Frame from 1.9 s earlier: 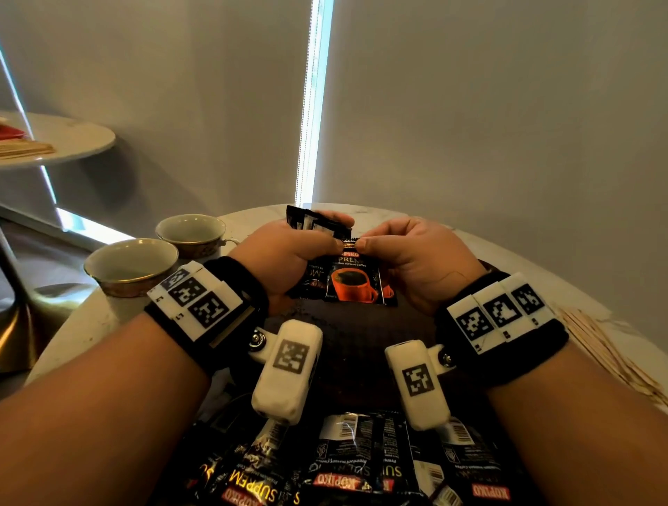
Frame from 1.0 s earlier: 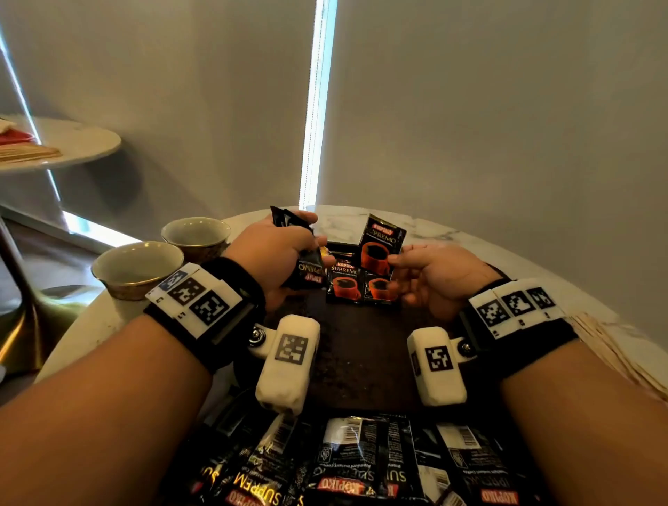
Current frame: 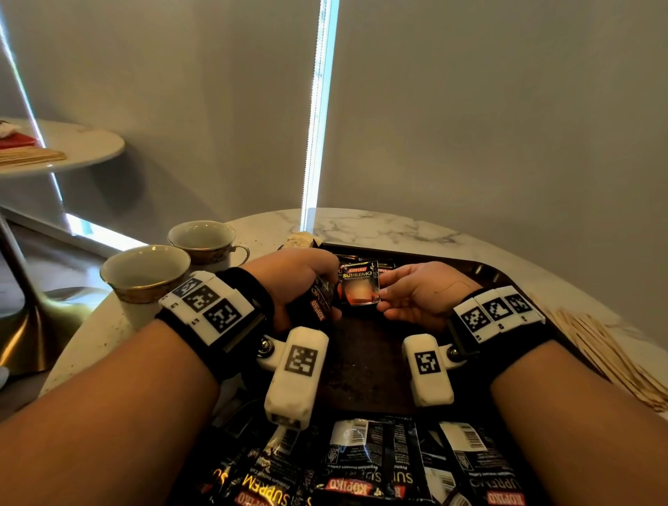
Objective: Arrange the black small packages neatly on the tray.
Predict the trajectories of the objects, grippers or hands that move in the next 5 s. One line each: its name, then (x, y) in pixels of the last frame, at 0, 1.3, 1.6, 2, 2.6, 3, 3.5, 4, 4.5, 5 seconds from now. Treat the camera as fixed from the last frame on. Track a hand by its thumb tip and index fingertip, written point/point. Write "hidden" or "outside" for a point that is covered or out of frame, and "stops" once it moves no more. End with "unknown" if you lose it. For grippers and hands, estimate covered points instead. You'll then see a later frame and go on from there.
stack of black coffee sachets: (313, 304) (313, 307) (313, 308) (313, 309) (314, 271) (323, 268) (322, 275) (312, 264) (313, 278) (314, 290)
black Kopiko coffee sachet: (359, 285) (350, 297) (351, 293) (349, 295) (356, 299) stops
black Kopiko coffee sachet: hidden hidden hidden hidden hidden (351, 256) (362, 252) (398, 268) (395, 289) (390, 293)
left hand: (334, 281)/(335, 282) (332, 287)/(332, 282) (331, 289)/(330, 279) (331, 289)/(329, 283) (324, 246)/(340, 247) (343, 242)/(349, 251) (343, 232)/(350, 254) (325, 212)/(324, 228) (326, 262)/(337, 245) (327, 274)/(342, 261)
right hand: (383, 298)/(377, 284) (372, 287)/(354, 300) (375, 288)/(353, 292) (377, 287)/(357, 290) (382, 254)/(379, 243) (376, 268)/(360, 246) (377, 249)/(368, 240) (409, 271)/(410, 268) (409, 286)/(403, 280) (407, 289)/(403, 286)

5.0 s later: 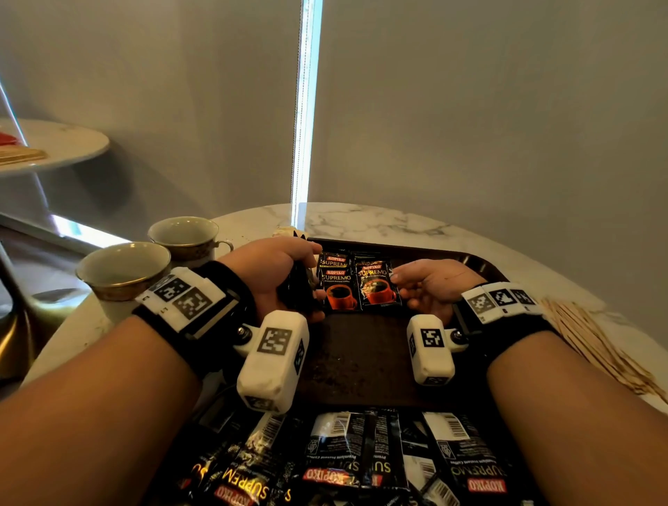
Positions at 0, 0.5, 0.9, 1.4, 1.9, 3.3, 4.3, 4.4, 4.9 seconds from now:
stack of black coffee sachets: (299, 284) (298, 285) (298, 281) (302, 262) (304, 269) (301, 289) (297, 279) (297, 271) (306, 254)
black Kopiko coffee sachet: hidden hidden hidden (323, 241) (332, 242) (341, 286) (339, 292) stops
left hand: (311, 267)/(326, 254) (315, 268)/(328, 254) (309, 268)/(326, 251) (316, 240)/(321, 249) (325, 241)/(338, 252) (312, 274)/(322, 272) (317, 252)/(326, 262) (309, 240)/(329, 254) (310, 235)/(326, 213)
right hand: (393, 281)/(390, 278) (394, 285)/(391, 278) (394, 279)/(392, 281) (399, 240)/(399, 231) (352, 261)/(338, 234) (365, 288)/(364, 277) (372, 268)/(373, 270) (369, 259)/(370, 256) (366, 260)/(352, 236)

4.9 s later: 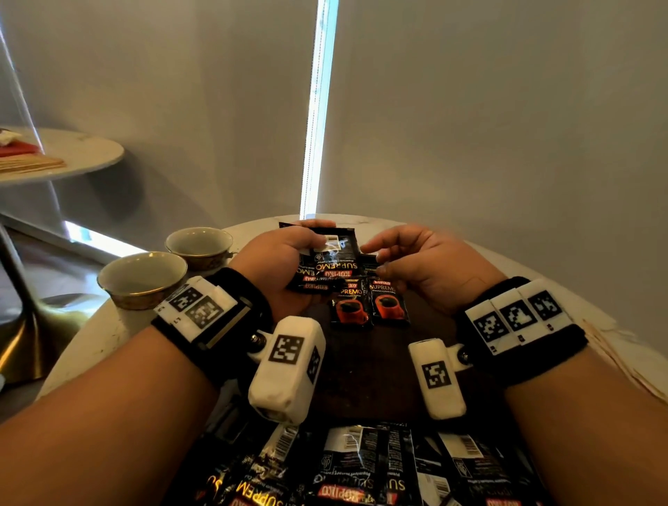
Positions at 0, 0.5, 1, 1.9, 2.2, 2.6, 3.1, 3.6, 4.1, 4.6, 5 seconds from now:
stack of black coffee sachets: (318, 267) (320, 274) (312, 279) (310, 280) (313, 288) (318, 304) (317, 304) (313, 293) (325, 272) (322, 269) (316, 284)
black Kopiko coffee sachet: (337, 254) (343, 261) (399, 235) (392, 304) (390, 306) (391, 307) stops
left hand: (323, 249)/(338, 227) (332, 257)/(342, 240) (321, 243)/(333, 252) (318, 249)/(331, 257) (318, 263)/(332, 264) (323, 281)/(338, 287) (321, 279)/(335, 289) (324, 265)/(333, 280) (322, 252)/(341, 253) (322, 249)/(343, 239) (329, 254)/(343, 258)
right hand: (378, 274)/(365, 251) (370, 277)/(359, 258) (409, 233)/(414, 228) (403, 296)/(397, 280) (401, 298)/(402, 284) (399, 298)/(403, 287) (399, 297)/(404, 289) (402, 285)/(406, 289) (389, 254)/(389, 241) (363, 287)/(356, 261) (360, 273)/(357, 261)

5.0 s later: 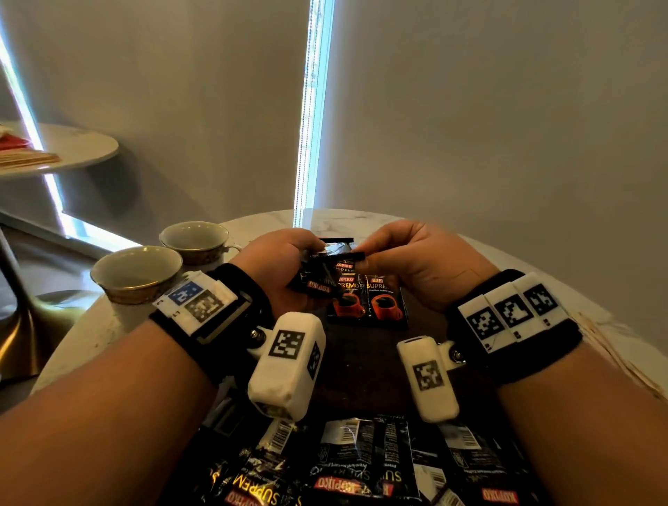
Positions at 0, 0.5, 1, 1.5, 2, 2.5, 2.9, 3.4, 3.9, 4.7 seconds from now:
stack of black coffee sachets: (313, 278) (303, 274) (304, 286) (307, 290) (301, 285) (303, 299) (307, 303) (309, 306) (310, 308) (313, 277)
black Kopiko coffee sachet: (338, 257) (357, 251) (350, 279) (347, 292) (363, 288) (357, 301) (353, 304) stops
left hand: (326, 247)/(340, 252) (332, 240)/(335, 246) (329, 267)/(332, 258) (338, 261)/(340, 260) (306, 271)/(327, 260) (312, 279)/(338, 269) (315, 280)/(338, 274) (318, 283)/(340, 281) (332, 287)/(343, 286) (321, 260)/(341, 252)
right hand: (357, 267)/(354, 254) (376, 238)/(383, 233) (365, 258)/(366, 250) (356, 266)/(357, 264) (380, 272)/(377, 264) (378, 284)/(370, 276) (377, 285)/(370, 277) (374, 272)/(370, 266) (376, 266)/(380, 295) (383, 251)/(382, 249)

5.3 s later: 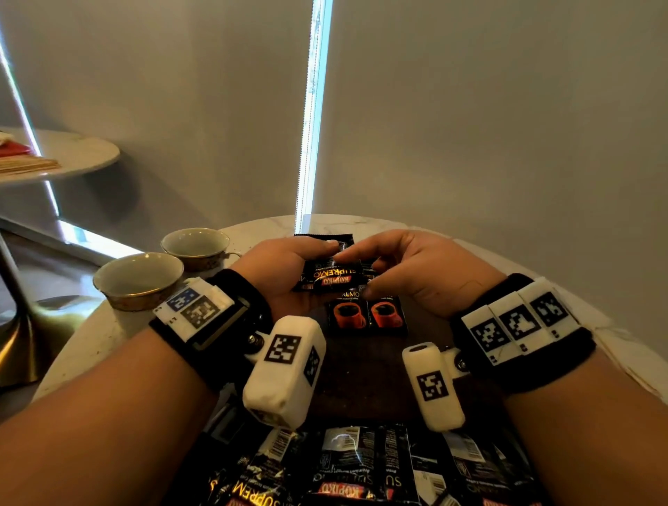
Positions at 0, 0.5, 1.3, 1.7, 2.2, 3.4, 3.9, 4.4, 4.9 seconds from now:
stack of black coffee sachets: (324, 267) (322, 282) (314, 269) (309, 283) hidden hidden hidden hidden hidden
black Kopiko coffee sachet: (338, 267) (335, 273) (348, 261) (350, 278) (392, 302) (387, 314) stops
black Kopiko coffee sachet: hidden hidden hidden hidden (304, 270) (317, 280) (324, 278) (338, 264) (336, 270)
left hand: (338, 250)/(347, 257) (332, 258)/(341, 261) (357, 251)/(355, 249) (360, 242)/(353, 257) (303, 251)/(316, 257) (323, 267)/(323, 268) (323, 268)/(328, 261) (328, 260)/(327, 244) (331, 266)/(331, 253)
right hand: (363, 294)/(337, 259) (350, 294)/(337, 261) (366, 245)/(367, 249) (358, 242)/(358, 255) (401, 283)/(405, 279) (394, 288)/(399, 290) (400, 257)/(410, 261) (366, 290)/(354, 262) (357, 280)/(352, 266)

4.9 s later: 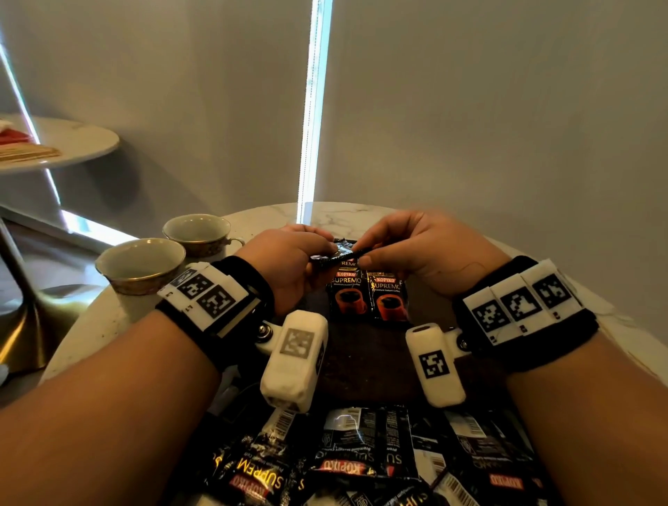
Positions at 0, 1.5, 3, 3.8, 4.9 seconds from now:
black Kopiko coffee sachet: (337, 256) (354, 282) (349, 300) stops
left hand: (333, 252)/(333, 239) (337, 260)/(337, 252) (334, 279)/(335, 274) (337, 286)/(336, 286) (352, 288)/(351, 291)
right hand: (359, 265)/(354, 252) (365, 252)/(365, 250) (415, 269)/(415, 278) stops

